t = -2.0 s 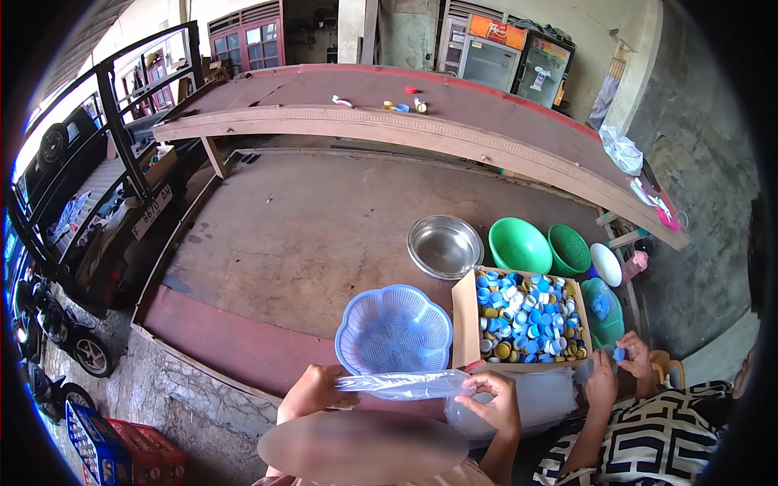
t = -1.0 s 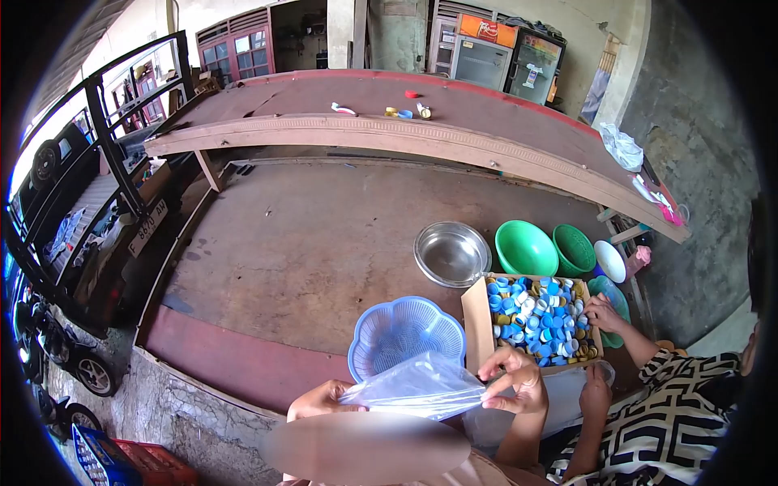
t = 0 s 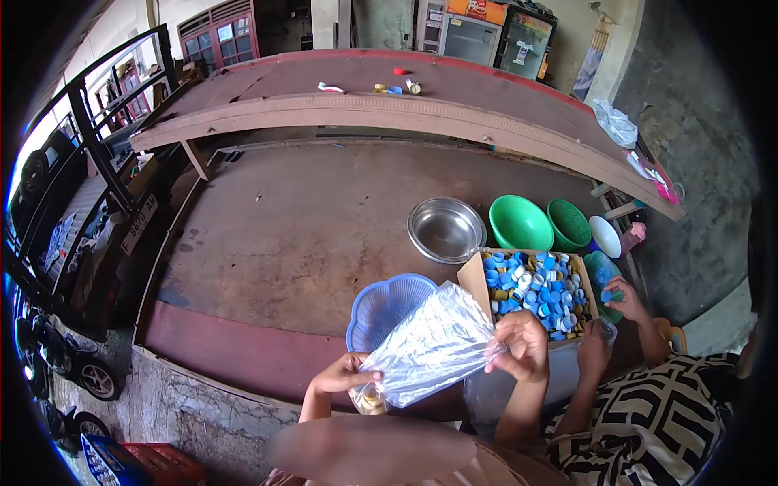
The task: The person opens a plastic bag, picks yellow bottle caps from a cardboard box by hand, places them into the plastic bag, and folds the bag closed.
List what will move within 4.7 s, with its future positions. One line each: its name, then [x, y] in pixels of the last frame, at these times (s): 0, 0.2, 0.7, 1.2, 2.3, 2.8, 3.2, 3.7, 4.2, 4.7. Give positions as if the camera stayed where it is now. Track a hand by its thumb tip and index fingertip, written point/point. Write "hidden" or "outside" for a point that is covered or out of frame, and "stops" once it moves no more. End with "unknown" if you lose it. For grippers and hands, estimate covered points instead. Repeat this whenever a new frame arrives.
clear plastic bag of yellow caps: [423, 349] [422, 351] [416, 380] [456, 401] [411, 367] [394, 272] [409, 274] [409, 281] [410, 281] [406, 294]
left hand: [378, 376]/[383, 376] [374, 389]/[382, 377] [385, 390]/[391, 373] [390, 449]/[389, 436] [379, 365]/[364, 358] [358, 241]/[337, 198] [391, 326]/[391, 312] [387, 316]/[392, 325] [386, 322]/[389, 317] [385, 321]/[387, 319]
right hand: [495, 359]/[499, 329] [476, 366]/[484, 340] [441, 392]/[455, 377] [451, 416]/[471, 406] [463, 402]/[495, 338] [393, 330]/[388, 311] [414, 317]/[405, 313] [411, 324]/[409, 318] [415, 322]/[415, 317] [429, 315]/[422, 321]

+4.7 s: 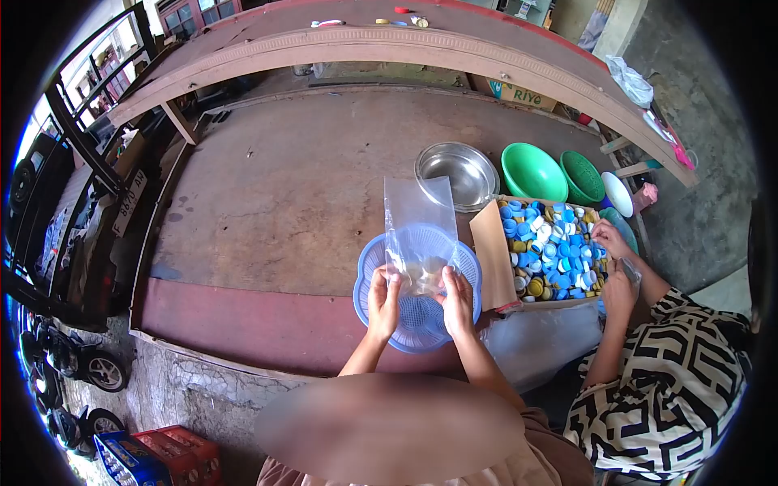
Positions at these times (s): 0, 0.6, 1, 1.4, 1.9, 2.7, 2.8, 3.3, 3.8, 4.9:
clear plastic bag of yellow caps: [421, 245] [417, 271] [423, 284] [427, 278] [432, 279] [421, 284] [420, 285] [418, 288] stops
left hand: [397, 277]/[400, 275] [403, 281]/[402, 284] [402, 280]/[401, 283] [414, 287]/[416, 283] [410, 287]/[414, 290] [396, 281]/[387, 266] [395, 281]/[386, 265] [393, 295]/[394, 285] [393, 311]/[392, 306] [394, 315]/[391, 309]
right hand: [448, 268]/[439, 276] [444, 277]/[445, 288] [448, 285]/[452, 274] [449, 295]/[447, 276] [438, 286]/[444, 275] [450, 282]/[456, 272] [452, 282]/[458, 271] [452, 295]/[448, 283] [457, 306]/[458, 301] [446, 312]/[444, 300]

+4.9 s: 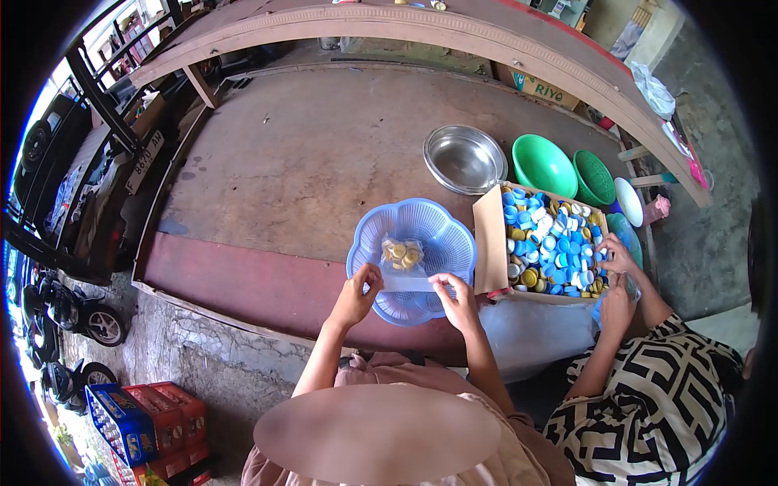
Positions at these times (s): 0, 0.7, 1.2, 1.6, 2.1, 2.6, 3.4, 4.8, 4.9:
clear plastic bag of yellow caps: [404, 261] [402, 263] [400, 264] [397, 267] [395, 269] [393, 276] [402, 277] stops
left hand: [382, 283]/[381, 277] [378, 281]/[377, 274] [376, 281]/[377, 274] [375, 285]/[374, 277] [373, 279]/[373, 276] [377, 292]/[376, 281] [387, 284]/[382, 271] [395, 266]/[394, 260] [397, 268]/[396, 261]
right hand: [434, 288]/[434, 275] [429, 285]/[431, 274] [432, 284]/[430, 277] [426, 291]/[427, 283] [422, 287]/[421, 275] [417, 286]/[416, 283] [414, 291]/[420, 265] [428, 262]/[427, 261] [427, 263]/[428, 251]

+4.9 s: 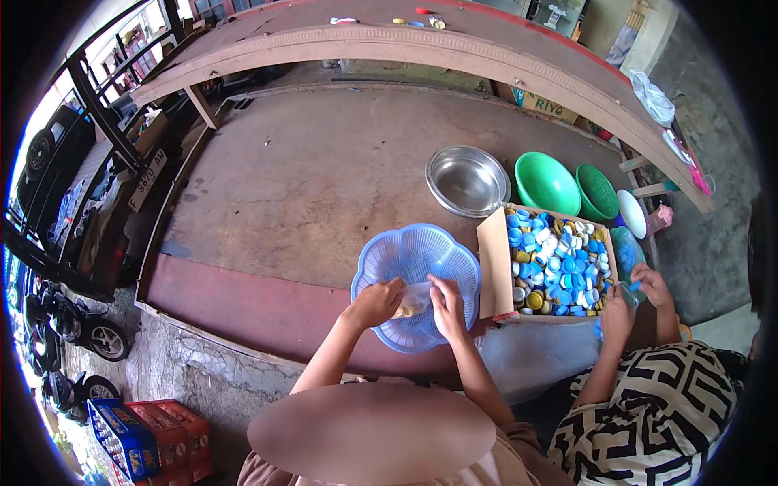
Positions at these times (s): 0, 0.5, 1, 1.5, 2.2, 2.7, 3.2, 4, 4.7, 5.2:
clear plastic bag of yellow caps: [411, 301] [413, 297] [413, 301] [413, 305] [413, 314] [412, 286] [411, 276] [400, 274] stops
clear plastic bag: hidden hidden hidden hidden hidden hidden hidden [535, 357] [459, 353] [432, 313]
left hand: [402, 296]/[401, 288] [407, 295]/[405, 291] [413, 296]/[407, 296] [407, 315]/[402, 293] [397, 302]/[396, 300] [407, 286]/[397, 258] [404, 294]/[403, 259] [424, 294]/[404, 251] [440, 329]/[472, 345] [364, 319]/[358, 302]
right hand: [432, 290]/[432, 278] [423, 305]/[436, 268] [419, 308]/[437, 271] [422, 299]/[423, 290] [431, 301]/[428, 296] [432, 275]/[424, 273] [416, 260]/[413, 258] [509, 345]/[527, 337] [474, 382]/[467, 372] [527, 317]/[527, 306]

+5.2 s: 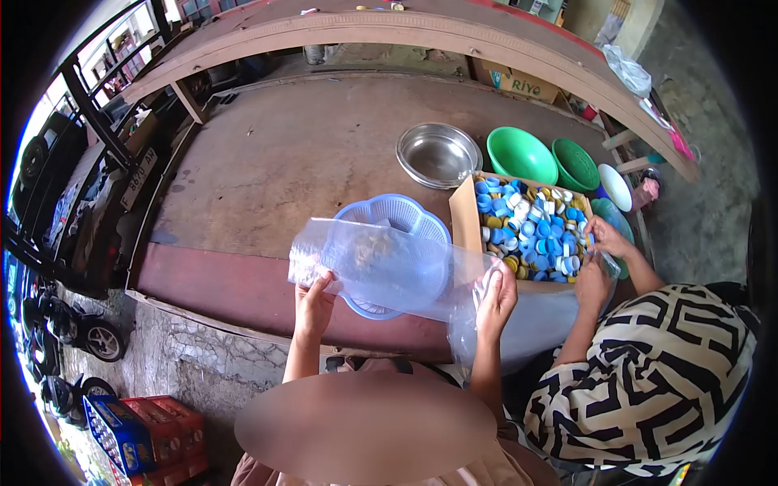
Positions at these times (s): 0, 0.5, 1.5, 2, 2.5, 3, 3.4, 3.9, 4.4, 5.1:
clear plastic bag: [391, 267] [370, 261] [350, 271] [383, 231] [378, 222] [376, 241] [393, 247] [400, 273] [396, 274] [399, 235]
left hand: [326, 276]/[320, 260] [293, 271]/[289, 253] [279, 307]/[274, 277] [405, 281]/[389, 263] [401, 280]/[397, 279] [378, 262]/[387, 264] [391, 271]/[392, 285] [371, 258]/[388, 252] [367, 251]/[392, 248] [376, 261]/[368, 246]
right hand: [491, 272]/[492, 261] [458, 258]/[466, 246] [451, 234]/[455, 221] [404, 269]/[407, 262] [441, 262]/[443, 253] [409, 273]/[411, 261] [407, 272]/[403, 262] [428, 265]/[417, 256] [425, 261]/[411, 246] [430, 260]/[447, 246]

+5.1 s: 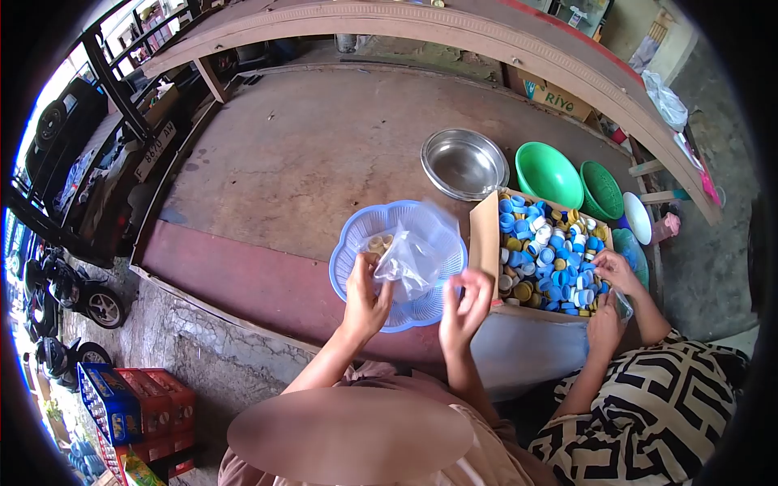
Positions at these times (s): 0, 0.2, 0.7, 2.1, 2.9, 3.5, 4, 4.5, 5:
clear plastic bag: [416, 253] [417, 247] [432, 286] [427, 316] [416, 302] [414, 307] [418, 300] stops
yellow bottle cap: hidden hidden hidden hidden hidden hidden [525, 247] [439, 294] hidden
left hand: [388, 278]/[381, 262] [392, 289]/[394, 270] [406, 302]/[404, 286] [428, 325]/[435, 284] [417, 314]/[409, 271] [414, 320]/[408, 275] [412, 317]/[406, 270] [422, 321]/[417, 268] [415, 324]/[406, 275]
right hand: [445, 285]/[465, 272] [424, 296]/[446, 281] [425, 299]/[431, 279] [421, 326]/[434, 296] [509, 259]/[514, 246] [503, 260]/[510, 250] [529, 248]/[534, 245] [456, 291]/[460, 285] [510, 268]/[508, 261]

